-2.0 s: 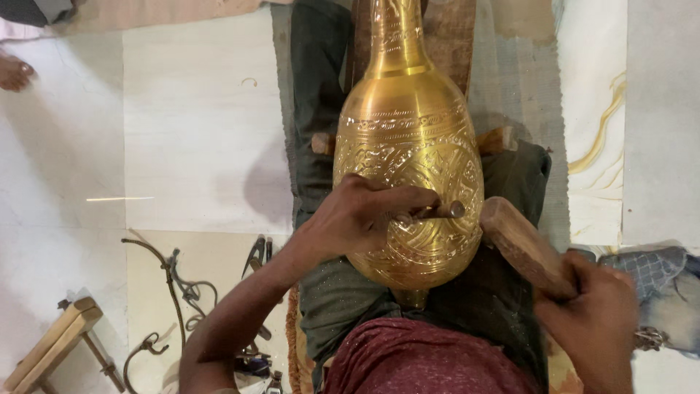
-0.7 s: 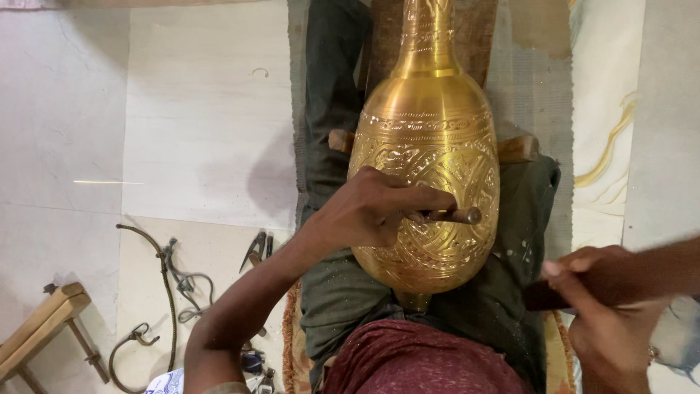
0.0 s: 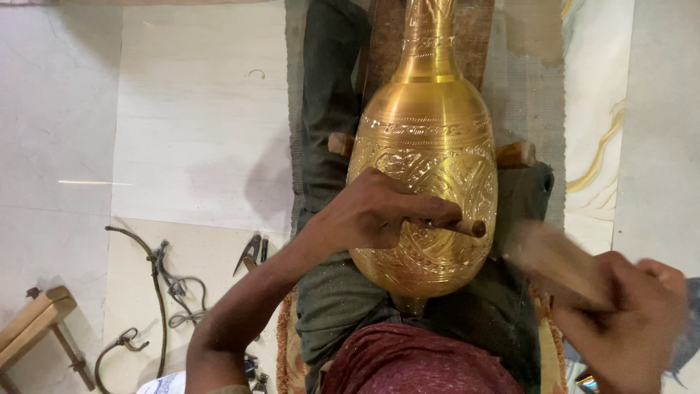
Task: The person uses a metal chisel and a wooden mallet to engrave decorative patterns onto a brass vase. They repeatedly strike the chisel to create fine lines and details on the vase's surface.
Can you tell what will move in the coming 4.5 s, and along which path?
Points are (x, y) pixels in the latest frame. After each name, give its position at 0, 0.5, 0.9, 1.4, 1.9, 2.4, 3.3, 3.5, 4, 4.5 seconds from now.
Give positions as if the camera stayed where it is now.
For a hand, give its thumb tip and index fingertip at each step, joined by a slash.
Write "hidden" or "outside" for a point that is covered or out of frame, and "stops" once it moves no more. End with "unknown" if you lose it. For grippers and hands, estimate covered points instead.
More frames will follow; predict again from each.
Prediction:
metal chisel: (453, 225) (340, 51) (358, 30) (366, 31) (332, 135) (478, 194) (485, 266) (486, 266) (488, 272) (494, 264)
wooden stick mallet: (562, 267) (539, 208) (512, 203) (542, 213) (595, 257) (570, 285) (566, 266) (566, 270) (583, 308) (623, 301)
left hand: (402, 211)/(450, 208) (358, 69)/(342, 35) (376, 40)/outside (382, 32)/outside (354, 160)/(337, 124) (456, 223)/(480, 181) (453, 245)/(501, 259) (443, 245)/(496, 262) (441, 246)/(500, 259) (452, 248)/(502, 256)
right hand: (556, 297)/(584, 282) (506, 237)/(501, 189) (490, 214)/(469, 200) (511, 242)/(498, 174) (515, 260)/(540, 237) (460, 285)/(463, 280) (500, 306)/(518, 303) (500, 307)/(516, 308) (541, 318)/(564, 312) (526, 321)/(540, 326)

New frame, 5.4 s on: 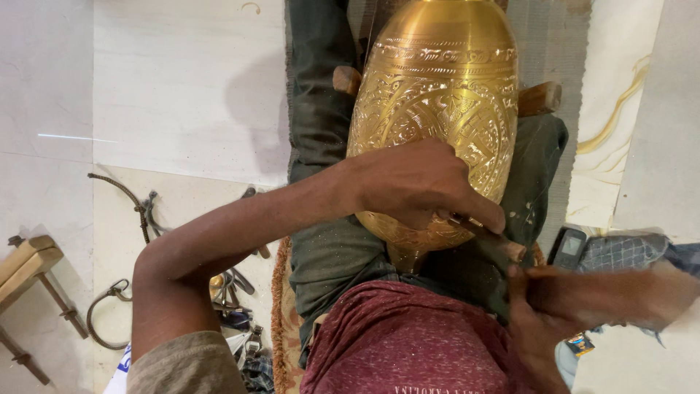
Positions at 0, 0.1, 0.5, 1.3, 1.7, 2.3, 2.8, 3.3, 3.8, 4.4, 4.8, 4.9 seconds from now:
metal chisel: (490, 235) (490, 235) (486, 231) (449, 211) (271, 191) (173, 224) (154, 170) (177, 178) (217, 175) (275, 170) (326, 166) (382, 161)
wooden stick mallet: (607, 295) (572, 285) (632, 313) (580, 260) (479, 232) (368, 171) (478, 174) (487, 193) (486, 197) (506, 199) (573, 220) (592, 224)
left hand: (444, 204)/(498, 224) (443, 206)/(497, 224) (435, 207)/(486, 220) (432, 226)/(447, 200) (288, 197)/(273, 186) (192, 210)/(194, 221) (176, 168)/(173, 156) (216, 178)/(212, 167) (179, 253)/(182, 241) (263, 285)/(267, 300) (326, 198)/(334, 171) (364, 188)/(387, 156)
right hand: (515, 271)/(531, 273) (511, 274)/(517, 281) (538, 276)/(561, 281) (550, 269)/(567, 260) (448, 249)/(465, 239) (386, 212)/(409, 198) (442, 212)/(448, 206) (459, 214)/(456, 208) (461, 215)/(459, 210) (474, 219)/(474, 215) (502, 246)/(512, 240) (499, 257)/(513, 251)

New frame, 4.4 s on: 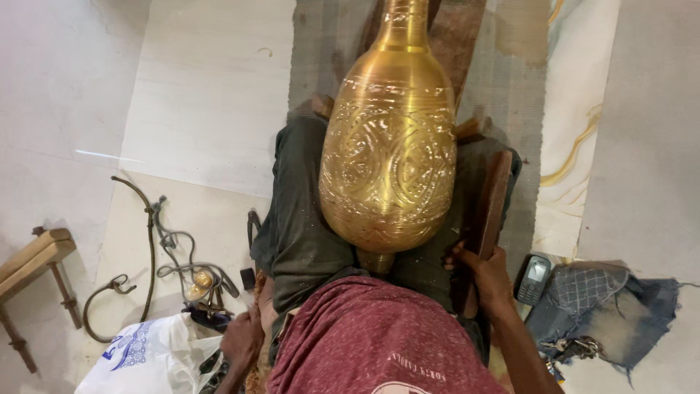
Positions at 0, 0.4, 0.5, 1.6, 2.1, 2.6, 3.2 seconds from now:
metal chisel: (271, 185) (314, 183) (358, 178) (459, 248) (462, 245) (467, 241) (469, 239)
wooden stick mallet: (487, 230) (545, 250) (561, 254) (596, 312) (595, 302) (541, 257) (574, 259)
left hand: (253, 299)/(255, 316) (312, 211)/(321, 187) (343, 201)/(362, 173) (436, 222)/(463, 236) (429, 220)/(470, 231) (427, 236)/(468, 233) (412, 217)/(467, 225)
right hand: (456, 247)/(457, 244) (479, 273)/(489, 268) (476, 283)/(489, 279) (487, 309)/(505, 312) (501, 287)/(530, 291) (518, 303)/(533, 295) (496, 305)/(516, 298)

